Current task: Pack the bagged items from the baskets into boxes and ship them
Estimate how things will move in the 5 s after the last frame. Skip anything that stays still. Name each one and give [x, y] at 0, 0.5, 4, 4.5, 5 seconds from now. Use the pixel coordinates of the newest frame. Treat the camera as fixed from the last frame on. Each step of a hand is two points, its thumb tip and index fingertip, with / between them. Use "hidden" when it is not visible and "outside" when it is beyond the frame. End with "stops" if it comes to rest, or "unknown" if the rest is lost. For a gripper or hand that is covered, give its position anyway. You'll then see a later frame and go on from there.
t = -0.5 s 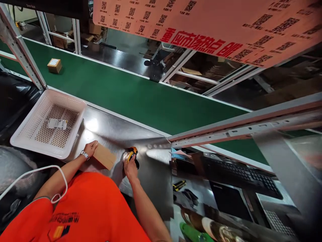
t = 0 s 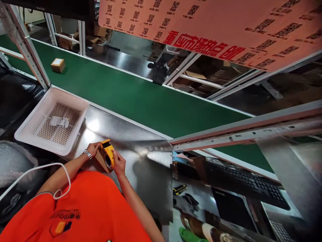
small brown cardboard box: [102, 160] [101, 159] [112, 159] [114, 156] [107, 145]
yellow and black tape dispenser: [108, 154] [109, 156] [137, 160] stops
white shipping label: [60, 122] [60, 122] [60, 122] [64, 122] [85, 124]
left hand: [101, 144]/[104, 145] [97, 138]/[98, 142] [72, 124]/[74, 124] [58, 126]/[58, 120] [85, 131]/[84, 135]
right hand: [116, 151]/[112, 150] [115, 155]/[111, 154] [109, 151]/[117, 143] [109, 154]/[119, 148] [104, 141]/[111, 136]

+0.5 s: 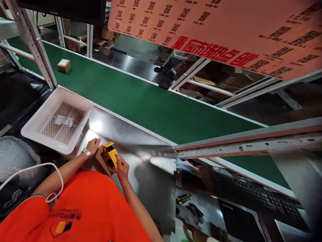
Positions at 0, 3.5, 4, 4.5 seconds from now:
small brown cardboard box: [103, 160] [113, 161] [115, 158] [110, 146]
yellow and black tape dispenser: [111, 157] [140, 164] stops
white shipping label: [64, 121] [64, 121] [68, 121] [89, 125]
left hand: [100, 139]/[101, 143] [76, 124]/[78, 124] [63, 125]/[63, 119] [89, 131]/[87, 134]
right hand: [117, 157]/[113, 155] [111, 153]/[119, 146] [111, 156]/[121, 150] [107, 142]/[114, 138]

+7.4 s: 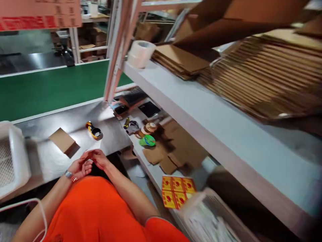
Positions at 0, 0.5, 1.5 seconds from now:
white shipping label: [89, 151] [61, 140] hidden
left hand: [88, 156]/[90, 158] [59, 163]/[59, 167] [50, 171]/[54, 175]
right hand: [88, 152]/[87, 154] [67, 142]/[68, 143] [59, 150]/[57, 138]

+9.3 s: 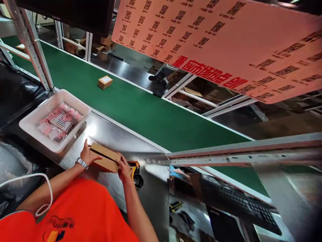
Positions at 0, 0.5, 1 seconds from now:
yellow and black tape dispenser: [135, 174] [133, 172] [133, 167]
longer brown cardboard box: [105, 157] [105, 163] [108, 171]
left hand: [100, 155]/[88, 139] [99, 152]/[98, 145] [105, 161]/[104, 153]
right hand: [117, 158]/[116, 152] [128, 171]/[140, 170] [135, 169]/[136, 160]

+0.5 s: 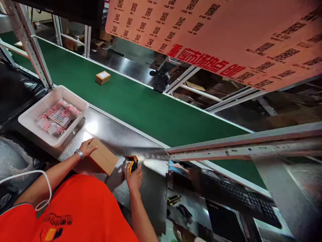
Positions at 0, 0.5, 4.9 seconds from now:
yellow and black tape dispenser: [131, 165] [130, 160] [128, 171]
longer brown cardboard box: [103, 157] [106, 164] [98, 151]
left hand: [97, 146]/[96, 139] [103, 155]/[103, 148] [58, 111]/[58, 112]
right hand: [127, 165]/[138, 164] [132, 162]/[134, 153] [110, 152]/[110, 147]

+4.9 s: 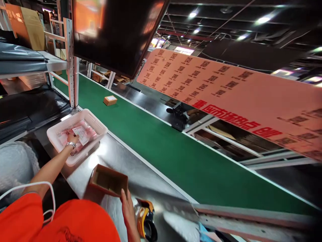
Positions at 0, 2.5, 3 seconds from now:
longer brown cardboard box: [109, 182] [111, 197] [103, 184]
white plastic basket with pink bags: [77, 136] [136, 154] [163, 176]
clear bagged item with printed label: [80, 134] hidden [103, 188]
left hand: [81, 130]/[80, 131] [107, 160]/[101, 141] [101, 171]/[100, 157]
right hand: [123, 189]/[122, 181] [139, 174]/[133, 171] [160, 195]/[164, 198]

